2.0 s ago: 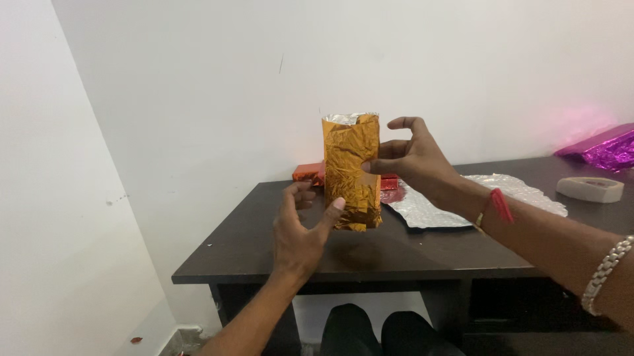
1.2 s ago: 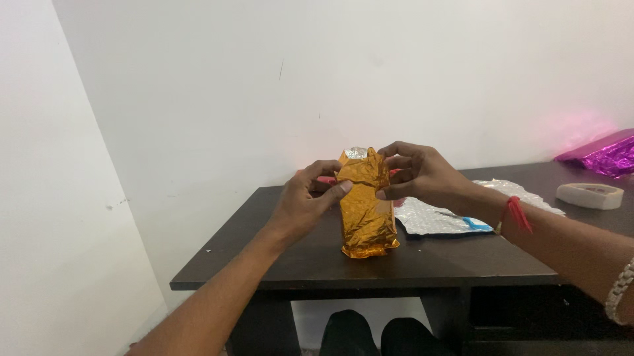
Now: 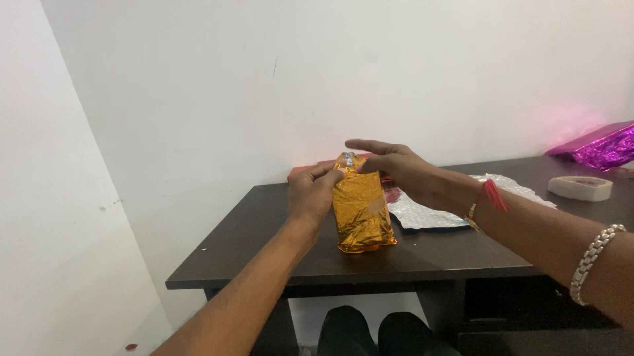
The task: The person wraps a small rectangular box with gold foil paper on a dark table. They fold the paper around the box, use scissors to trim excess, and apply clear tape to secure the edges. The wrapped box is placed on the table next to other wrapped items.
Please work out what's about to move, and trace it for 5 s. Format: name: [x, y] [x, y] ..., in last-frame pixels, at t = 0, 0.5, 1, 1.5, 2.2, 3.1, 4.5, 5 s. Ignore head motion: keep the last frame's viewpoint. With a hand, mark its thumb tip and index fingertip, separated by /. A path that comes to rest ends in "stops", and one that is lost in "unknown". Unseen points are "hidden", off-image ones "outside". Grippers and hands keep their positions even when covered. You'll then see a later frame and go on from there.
left hand: [342, 173]/[346, 166] [344, 173]/[343, 176] [350, 171]/[355, 169] [356, 182]/[356, 177] [353, 174]/[350, 161] [342, 173]/[349, 170] [356, 184]/[352, 169] [359, 188]/[351, 171]
right hand: [361, 166]/[350, 149] [366, 168]/[367, 170] [370, 170]/[365, 169] [368, 173]/[365, 169] [372, 166]/[365, 169] [364, 180]/[364, 171] [468, 214]/[497, 215] [425, 167]/[433, 166]

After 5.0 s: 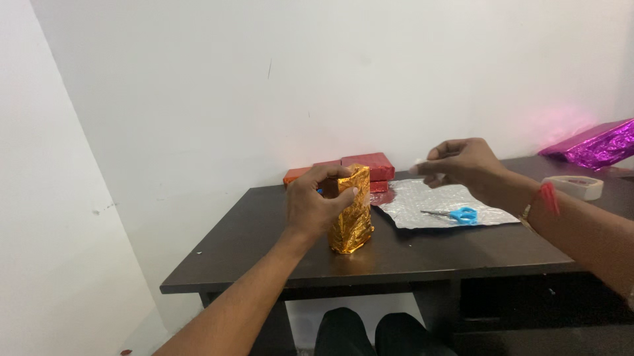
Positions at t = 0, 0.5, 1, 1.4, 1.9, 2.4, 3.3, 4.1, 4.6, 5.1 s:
piece of clear tape: [417, 166] [376, 166] [360, 171] [357, 173] [357, 178] hidden hidden [360, 186] [358, 185] [348, 187]
left hand: [353, 190]/[346, 173] [360, 192]/[332, 142] [359, 194]/[333, 153] [360, 193]/[334, 152] [359, 194]/[333, 152] [352, 191]/[350, 172] [348, 187]/[347, 172] [347, 178]/[338, 182] [352, 175]/[342, 175] [339, 171]/[336, 175]
right hand: [419, 168]/[427, 168] [367, 180]/[366, 164] [365, 173]/[367, 163] [363, 176]/[365, 168] [363, 181]/[364, 171] [363, 193]/[355, 177] [354, 186]/[348, 179] [426, 178]/[424, 171] [464, 212]/[464, 209] [470, 213]/[463, 204]

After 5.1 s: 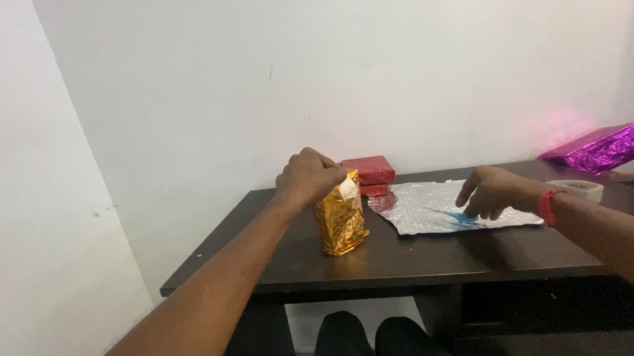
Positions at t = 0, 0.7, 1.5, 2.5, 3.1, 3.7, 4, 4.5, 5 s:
blue-handled scissors: [457, 216] [392, 182] [370, 194] [354, 199] [352, 203] [353, 200] [353, 196] [348, 198] [343, 196]
piece of clear tape: [349, 189] [337, 190] [317, 198] [323, 200] stops
left hand: [340, 174]/[337, 177] [320, 191]/[338, 178] [303, 200]/[321, 184] [319, 193]/[327, 185] stops
right hand: [470, 215]/[463, 206] [413, 183]/[405, 173] [386, 193]/[402, 183] [362, 188]/[371, 199] [363, 198]/[363, 205] [360, 187]/[367, 203] [360, 180]/[367, 195] [350, 184]/[354, 198] [345, 180]/[354, 196]

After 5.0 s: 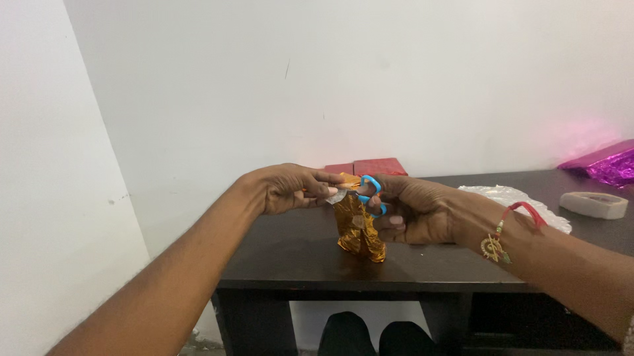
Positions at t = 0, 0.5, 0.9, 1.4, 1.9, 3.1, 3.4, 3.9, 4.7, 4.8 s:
gold foil-wrapped box: [359, 221] [359, 219] [362, 215] [368, 219] [368, 221] [369, 224] [369, 223] [371, 226] [370, 216] [370, 216]
blue-handled scissors: [365, 194] [364, 192] [379, 228] [376, 189] [371, 191] [367, 195] [366, 192] [365, 193] [443, 185] [481, 216]
piece of clear tape: [337, 197] [335, 196] [337, 196] [340, 195] [344, 195] [340, 197] [340, 195] [340, 197] [348, 186] [352, 188]
left hand: [334, 192]/[342, 183] [334, 191]/[339, 181] [331, 192]/[342, 183] [336, 192]/[346, 183] [342, 191]/[351, 182] [338, 192]/[349, 184] [338, 191]/[351, 181] [341, 193]/[352, 182] [343, 187]/[348, 176] [348, 189]/[351, 174]
right hand: [362, 179]/[369, 195] [364, 186]/[368, 194] [386, 228]/[394, 233] [373, 178]/[393, 192] [368, 180]/[383, 198] [363, 182]/[373, 196] [362, 173]/[375, 194] [359, 174]/[371, 194] [450, 197]/[461, 200] [485, 223]/[496, 218]

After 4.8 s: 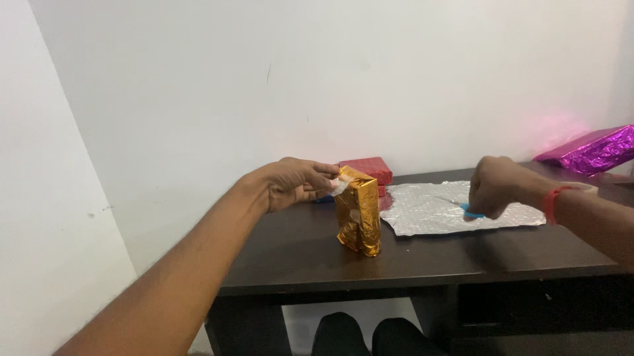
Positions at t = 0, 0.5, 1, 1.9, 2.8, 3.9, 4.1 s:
blue-handled scissors: [466, 209] [416, 160] [386, 165] [374, 173] [372, 180] stops
left hand: [335, 187]/[338, 172] [353, 178]/[351, 171] [360, 190]/[348, 170] [334, 185]/[337, 174] [341, 186]/[344, 184] [343, 191]/[340, 192] [338, 190]/[338, 191]
right hand: [469, 215]/[479, 210] [413, 165]/[415, 170] [390, 177]/[397, 170] [388, 191]/[381, 166] [384, 187]/[378, 179] [382, 193]/[374, 172] [379, 191]/[371, 175]

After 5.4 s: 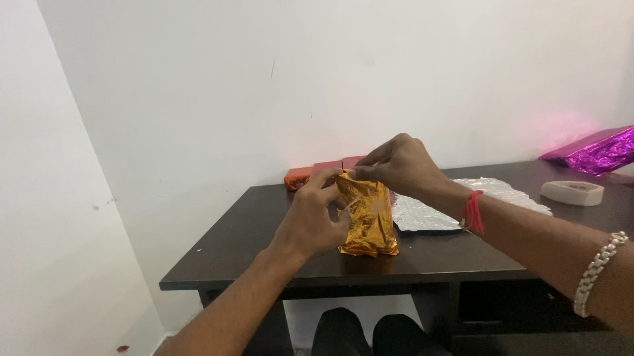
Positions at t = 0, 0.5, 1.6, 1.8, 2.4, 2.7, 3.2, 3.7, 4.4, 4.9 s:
gold foil-wrapped box: [368, 216] [369, 217] [371, 214] [370, 214] [365, 213] [360, 202] [382, 190] [372, 186] [366, 167] [359, 177]
piece of clear tape: [350, 206] [355, 207] [361, 210] [358, 211] [347, 210] [332, 194] [300, 228] hidden hidden hidden
left hand: [345, 211]/[342, 212] [346, 213]/[343, 217] [349, 217]/[344, 222] [349, 217]/[344, 220] [340, 218]/[334, 219] [331, 201]/[329, 209] [293, 223]/[293, 218] [290, 219]/[299, 207] [343, 170]/[333, 170] [344, 179]/[331, 167]
right hand: [357, 176]/[362, 169] [361, 183]/[355, 178] [378, 184]/[375, 182] [377, 182]/[374, 170] [363, 179]/[363, 173] [378, 161]/[381, 152] [415, 182]/[418, 187] [405, 184]/[408, 194] [374, 211]/[378, 193] [382, 171]/[396, 155]

